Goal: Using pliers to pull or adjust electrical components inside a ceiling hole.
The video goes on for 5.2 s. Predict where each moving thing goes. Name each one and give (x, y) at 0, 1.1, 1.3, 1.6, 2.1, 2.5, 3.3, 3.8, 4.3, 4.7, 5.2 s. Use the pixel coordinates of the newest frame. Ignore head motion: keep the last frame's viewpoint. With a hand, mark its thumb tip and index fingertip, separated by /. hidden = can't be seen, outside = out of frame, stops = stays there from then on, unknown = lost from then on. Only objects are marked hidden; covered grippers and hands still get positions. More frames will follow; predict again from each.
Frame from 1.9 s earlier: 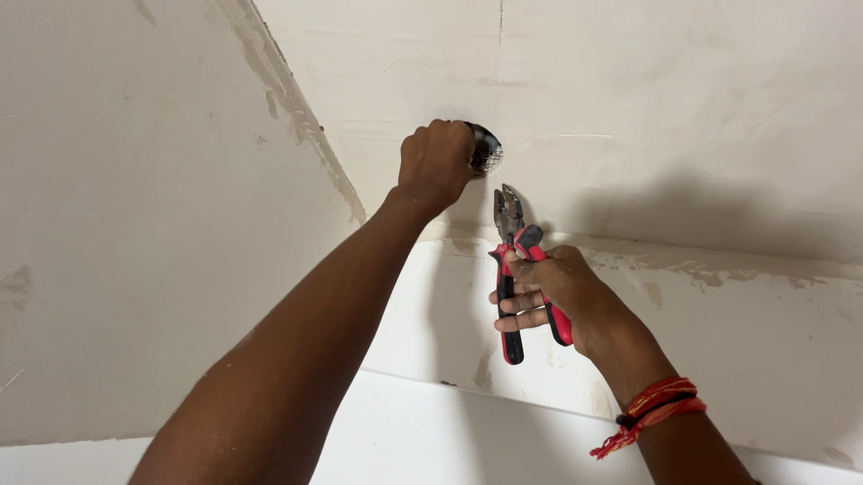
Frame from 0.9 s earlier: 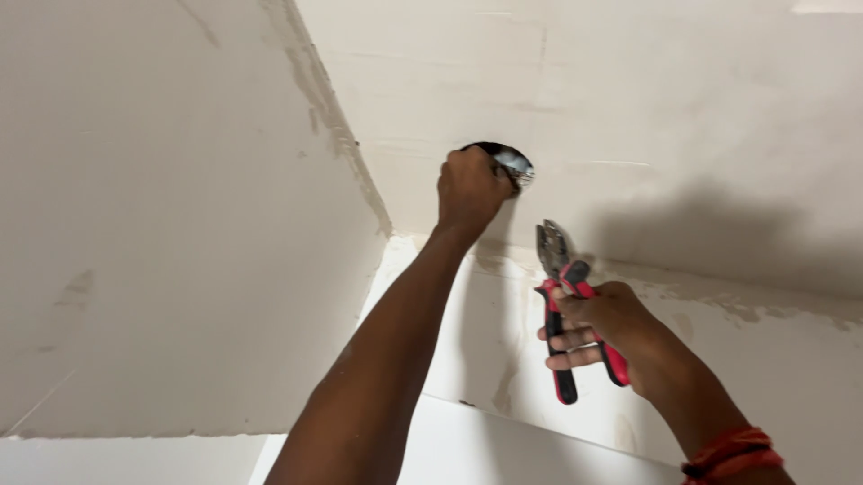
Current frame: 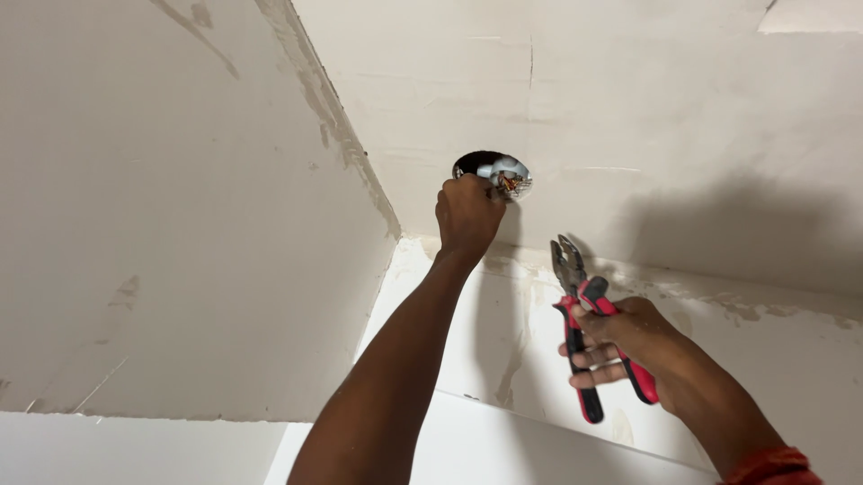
red and black pliers: (584, 309) (540, 269) (544, 277) (545, 286) (559, 313) (582, 321) (512, 246) (514, 232) (515, 217) (521, 221) (521, 221)
left hand: (494, 189)/(489, 194) (489, 198)/(484, 177) (490, 204)/(485, 165) (493, 194)/(492, 178) (488, 187)/(490, 184) (496, 180)/(492, 181) (499, 169)/(500, 168) (496, 173)/(488, 172) (496, 176)/(487, 176) stops
right hand: (574, 307)/(573, 323) (531, 269)/(534, 289) (537, 282)/(536, 292) (533, 285)/(537, 304) (553, 316)/(554, 336) (570, 322)/(570, 345) (506, 258)/(501, 261) (500, 235)/(498, 241) (501, 217)/(510, 234) (507, 223)/(515, 245) (497, 241)/(513, 248)

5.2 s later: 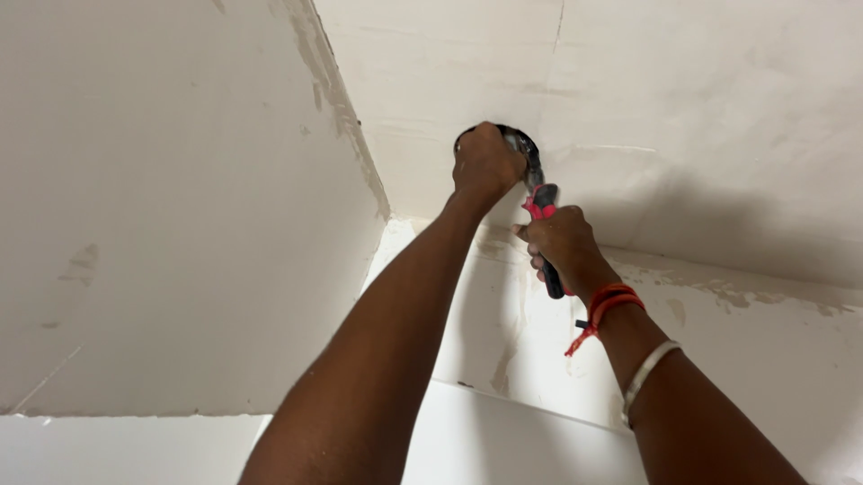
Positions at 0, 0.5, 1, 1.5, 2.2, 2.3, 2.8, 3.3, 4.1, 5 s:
red and black pliers: (541, 207) (536, 210) (540, 204) (542, 199) (540, 231) (540, 233) (541, 230) (537, 234) (540, 229) (548, 182)
left hand: (513, 160)/(503, 162) (515, 156)/(500, 150) (517, 152)/(502, 145) (467, 192)/(459, 190) (514, 169)/(505, 141) (516, 166)/(508, 141) (510, 163)/(505, 158) (513, 156)/(507, 154) (507, 158)/(501, 154) (508, 151)/(505, 137)
right hand: (512, 229)/(530, 238) (511, 225)/(524, 241) (520, 219)/(534, 232) (525, 218)/(531, 230) (528, 243)/(525, 245) (532, 246)/(527, 248) (526, 239)/(523, 244) (522, 243)/(518, 247) (524, 236)/(519, 239) (535, 182)/(555, 194)

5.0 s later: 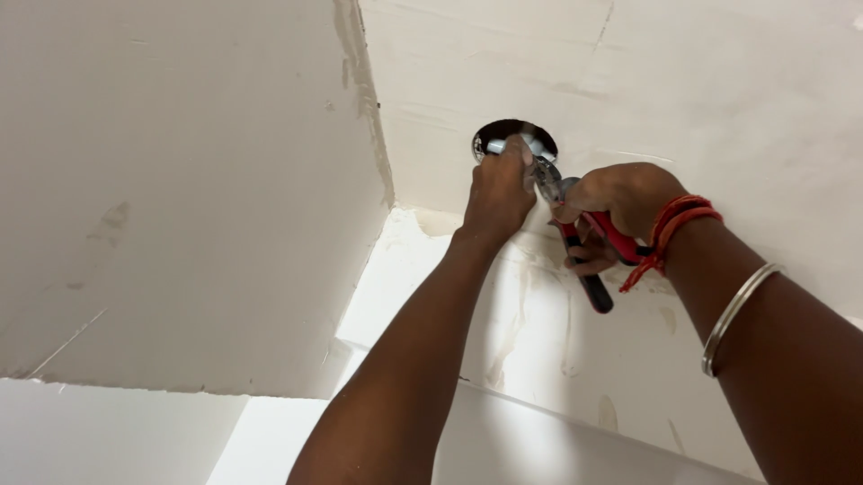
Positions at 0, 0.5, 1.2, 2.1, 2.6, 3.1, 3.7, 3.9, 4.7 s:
red and black pliers: (568, 209) (565, 205) (535, 237) (533, 238) (542, 243) (542, 242) (529, 266) (525, 274) (533, 251)
left hand: (525, 170)/(524, 155) (509, 180)/(494, 148) (571, 195)/(543, 247) (518, 244)/(546, 248) (534, 223)/(547, 252) (544, 235)/(548, 276) (564, 237)/(546, 290) (560, 247)/(530, 296) (545, 250)/(551, 279)
right hand: (554, 207)/(573, 222) (546, 203)/(558, 220) (543, 207)/(521, 237) (524, 251)/(529, 266) (530, 249)/(539, 257) (528, 256)/(535, 263) (532, 256)/(533, 282) (536, 270)/(534, 288) (530, 251)/(523, 253)

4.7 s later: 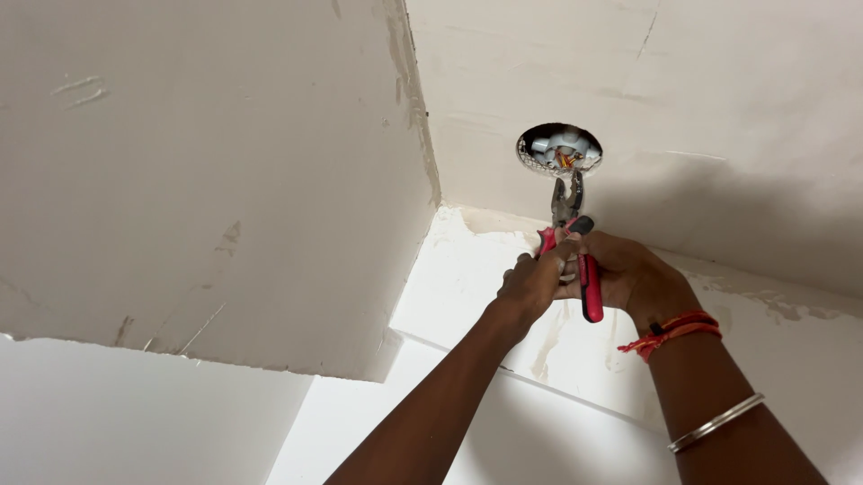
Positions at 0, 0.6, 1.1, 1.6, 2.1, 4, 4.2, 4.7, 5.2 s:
red and black pliers: (565, 237) (554, 233) (555, 223) (562, 224) (564, 232) (554, 242) (553, 239) (548, 244) (597, 252)
left hand: (576, 236)/(582, 263) (561, 247)/(516, 251) (565, 232)/(523, 246) (573, 225)/(558, 256) (578, 208)/(531, 243) (562, 253)/(561, 249) (562, 245)/(565, 259) (515, 182)/(501, 192) (560, 177)/(550, 173)
right hand: (562, 237)/(555, 239) (560, 232)/(549, 229) (558, 222)/(548, 222) (557, 213)/(551, 230) (562, 229)/(555, 244) (566, 241)/(545, 235) (574, 231)/(551, 240) (540, 249)/(544, 251) (583, 254)/(585, 260)

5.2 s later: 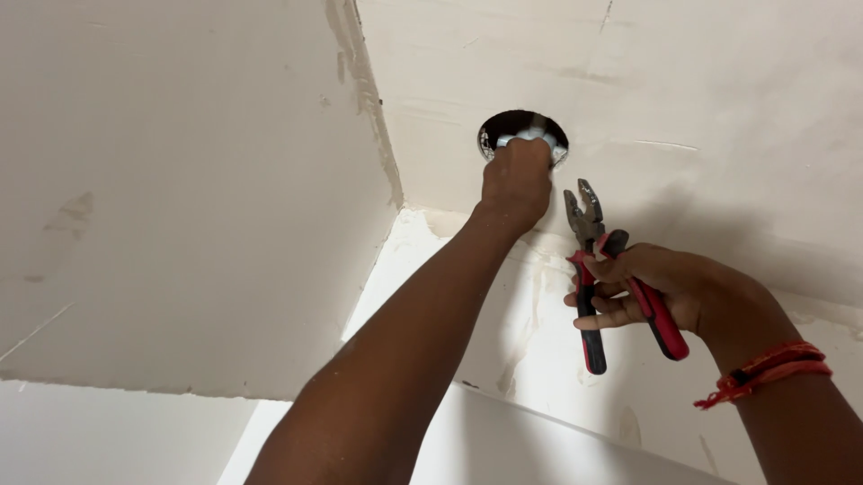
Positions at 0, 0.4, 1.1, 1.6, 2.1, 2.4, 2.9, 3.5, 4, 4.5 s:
red and black pliers: (597, 259) (570, 255) (564, 247) (557, 240) (563, 232) (562, 227) (566, 225) (550, 184) (540, 215) (568, 221)
left hand: (552, 177)/(541, 173) (544, 177)/(540, 162) (552, 168)/(551, 166) (550, 160)/(542, 169) (550, 168)/(549, 152) (550, 171)/(541, 155) (544, 183)/(530, 167) (572, 186)/(549, 224) (603, 216)/(571, 232) (601, 219)/(568, 228)
right hand: (583, 261)/(585, 268) (560, 262)/(556, 263) (552, 254)/(548, 253) (541, 240)/(534, 243) (550, 235)/(543, 234) (551, 237)/(544, 237) (546, 222)/(538, 237) (539, 203)/(533, 220) (517, 229)/(507, 231) (538, 227)/(528, 225)

